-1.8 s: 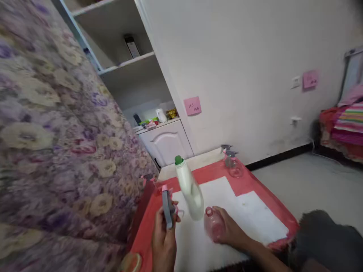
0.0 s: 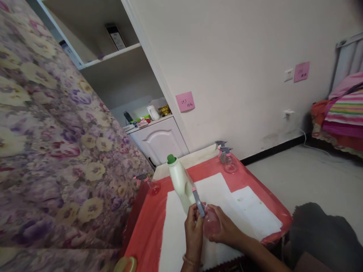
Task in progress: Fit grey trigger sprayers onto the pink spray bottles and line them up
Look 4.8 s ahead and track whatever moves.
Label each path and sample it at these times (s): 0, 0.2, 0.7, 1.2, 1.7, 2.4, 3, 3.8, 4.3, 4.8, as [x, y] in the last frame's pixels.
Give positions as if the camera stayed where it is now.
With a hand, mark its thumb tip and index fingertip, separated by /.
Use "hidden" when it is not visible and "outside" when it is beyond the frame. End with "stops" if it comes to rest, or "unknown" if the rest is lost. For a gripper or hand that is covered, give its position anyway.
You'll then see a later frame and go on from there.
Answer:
translucent pink bottle: [212, 223] [211, 224] [212, 226] [211, 229] [209, 234] [208, 230] [210, 228] stops
left hand: [204, 211]/[203, 206] [204, 211]/[204, 207] [204, 212]/[203, 208] [204, 215]/[204, 210] [205, 219]/[201, 212] [202, 213]/[203, 206] [202, 208]/[205, 207] [202, 209]/[203, 209] stops
right hand: [212, 238]/[208, 206] [212, 239]/[208, 206] [212, 242]/[207, 207] [212, 231]/[208, 205] [205, 223]/[201, 219] [202, 220]/[200, 217] [204, 219]/[202, 216] [201, 218]/[205, 212] [199, 220]/[200, 212] [201, 221]/[199, 215]

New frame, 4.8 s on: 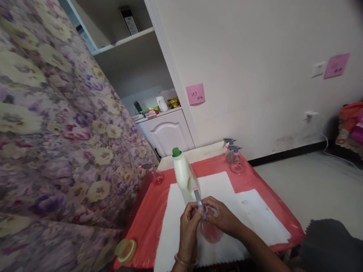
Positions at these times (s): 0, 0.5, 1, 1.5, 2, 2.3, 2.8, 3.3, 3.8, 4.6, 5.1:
right hand: [201, 218]/[199, 212] [202, 214]/[201, 211] [201, 214]/[204, 208] [201, 220]/[201, 208] [201, 216]/[200, 211] [201, 216]/[200, 209] [202, 215]/[203, 210] [202, 219]/[203, 209] [203, 216]/[201, 211] [202, 215]/[202, 211] [211, 235]/[204, 207]

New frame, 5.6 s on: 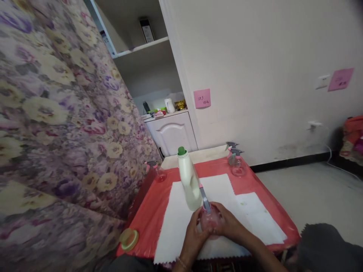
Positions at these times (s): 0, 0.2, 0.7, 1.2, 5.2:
grey trigger sprayer with pink nozzle: [205, 199] [206, 200] [206, 199] [205, 200] [148, 171]
translucent pink bottle: [211, 221] [212, 221] [213, 222] [211, 223] [157, 184]
left hand: [213, 228]/[205, 207] [214, 230]/[206, 209] [221, 235]/[207, 209] [218, 235]/[206, 211] [170, 196]/[167, 189]
right hand: [212, 231]/[209, 204] [221, 227]/[210, 205] [224, 228]/[211, 204] [219, 229]/[209, 206] [224, 211]/[219, 196]

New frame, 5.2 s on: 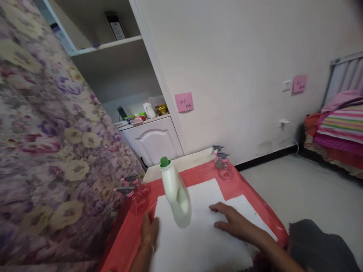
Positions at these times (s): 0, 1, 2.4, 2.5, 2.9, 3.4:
pink spray bottle with grey trigger: [225, 170] hidden [204, 230] [203, 235] [203, 235] [202, 243]
left hand: [156, 216]/[151, 209] [160, 222]/[159, 217] [176, 254]/[177, 245] [185, 258]/[185, 246] [206, 255]/[194, 230] [209, 257]/[196, 232]

